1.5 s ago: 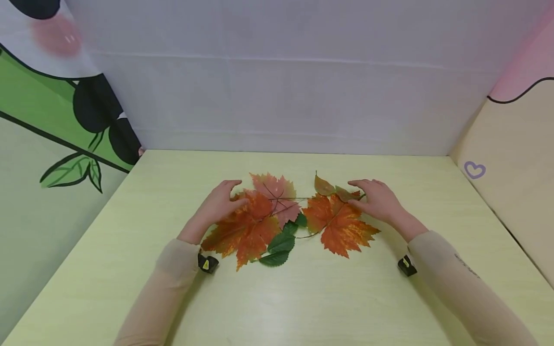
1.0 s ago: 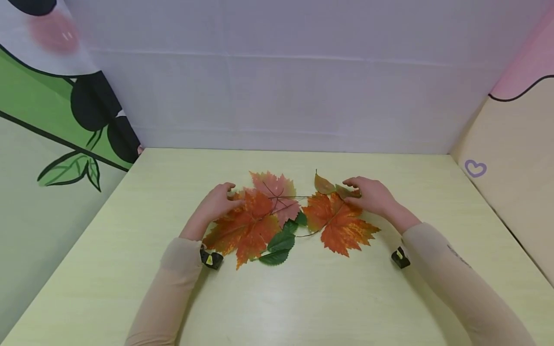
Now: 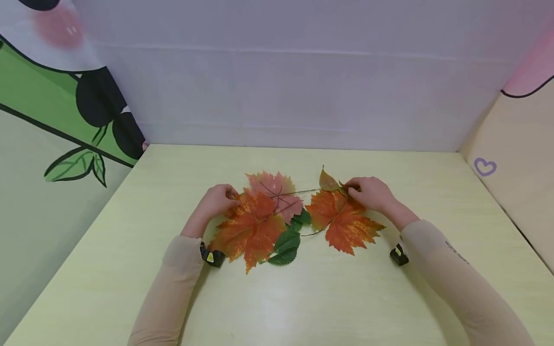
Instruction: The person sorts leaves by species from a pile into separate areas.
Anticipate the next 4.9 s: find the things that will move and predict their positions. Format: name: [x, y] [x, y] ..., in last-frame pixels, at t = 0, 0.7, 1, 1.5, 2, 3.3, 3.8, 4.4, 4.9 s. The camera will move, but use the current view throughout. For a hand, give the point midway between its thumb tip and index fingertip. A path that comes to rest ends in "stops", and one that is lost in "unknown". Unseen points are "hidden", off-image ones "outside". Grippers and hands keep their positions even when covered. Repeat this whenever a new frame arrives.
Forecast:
small orange leaf: [348, 187] [350, 181] [356, 179] [375, 171] [396, 166] [431, 167] [431, 169] stops
right hand: [339, 188] [345, 183] [352, 178] [371, 173] [393, 167] [431, 168] unknown

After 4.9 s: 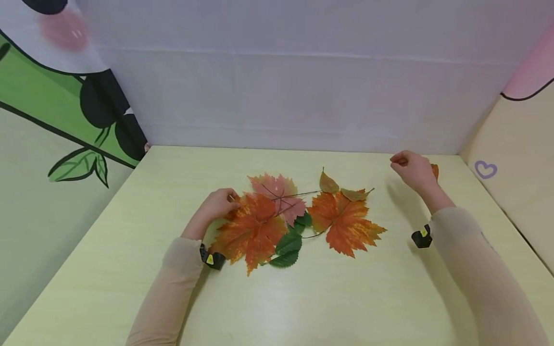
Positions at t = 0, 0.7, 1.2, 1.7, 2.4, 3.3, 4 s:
small orange leaf: [354, 194] [354, 194] [354, 195] [353, 195] [352, 191] [360, 185] [375, 179]
right hand: [383, 162] [353, 188] [347, 196] [344, 198] [344, 194] [357, 183] [372, 181]

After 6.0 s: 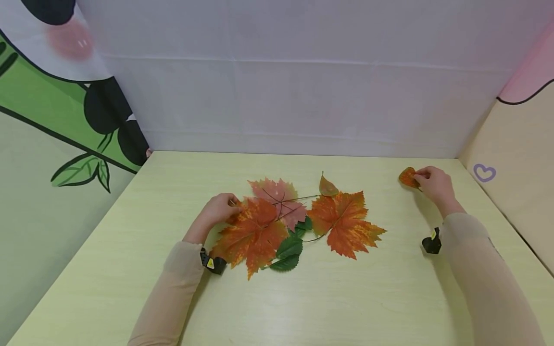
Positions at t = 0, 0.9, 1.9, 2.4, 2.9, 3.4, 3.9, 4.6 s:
small orange leaf: [327, 187] [327, 187] [327, 187] [327, 187] [327, 187] [327, 187] [335, 184] [353, 175]
right hand: [406, 175] [417, 177] [361, 175] [331, 191] [323, 195] [324, 192] [331, 182] [348, 170]

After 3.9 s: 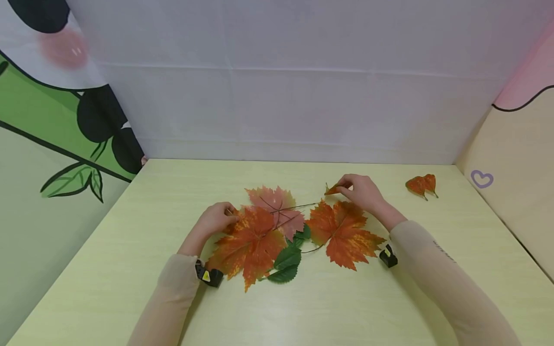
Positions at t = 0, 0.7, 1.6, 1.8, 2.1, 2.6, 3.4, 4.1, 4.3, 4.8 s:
small orange leaf: [333, 190] [352, 182] [376, 185] [381, 185] [389, 184] [397, 185] [402, 185] stops
right hand: [329, 189] [346, 177] [366, 175] [370, 175] [378, 174] [387, 174] [393, 174] [396, 175] [398, 174] [389, 176]

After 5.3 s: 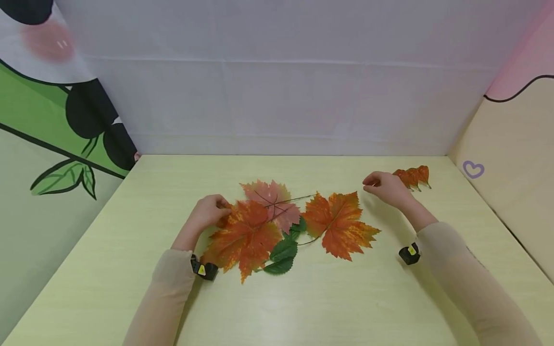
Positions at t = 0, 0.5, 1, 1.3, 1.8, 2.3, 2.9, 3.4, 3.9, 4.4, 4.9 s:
large orange maple leaf: [245, 237] [240, 233] [239, 232] [238, 231] [238, 230] [237, 226] [241, 215] [242, 220] [239, 217] [220, 202] [193, 190]
left hand: [223, 210] [219, 202] [218, 200] [219, 201] [222, 211] [224, 205] [222, 197] [215, 199] [205, 200] [187, 183] [174, 181]
right hand: [355, 186] [344, 199] [345, 206] [345, 207] [348, 202] stops

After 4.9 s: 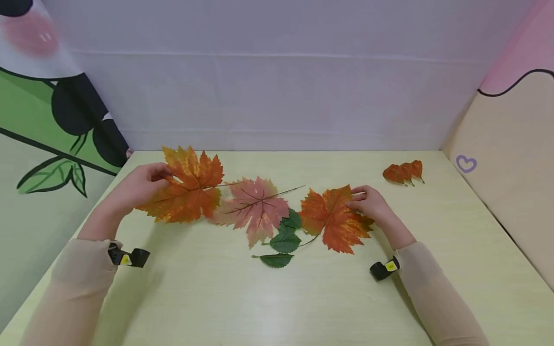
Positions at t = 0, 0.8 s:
large orange maple leaf: [186, 187] [154, 167]
left hand: [165, 179] [135, 156]

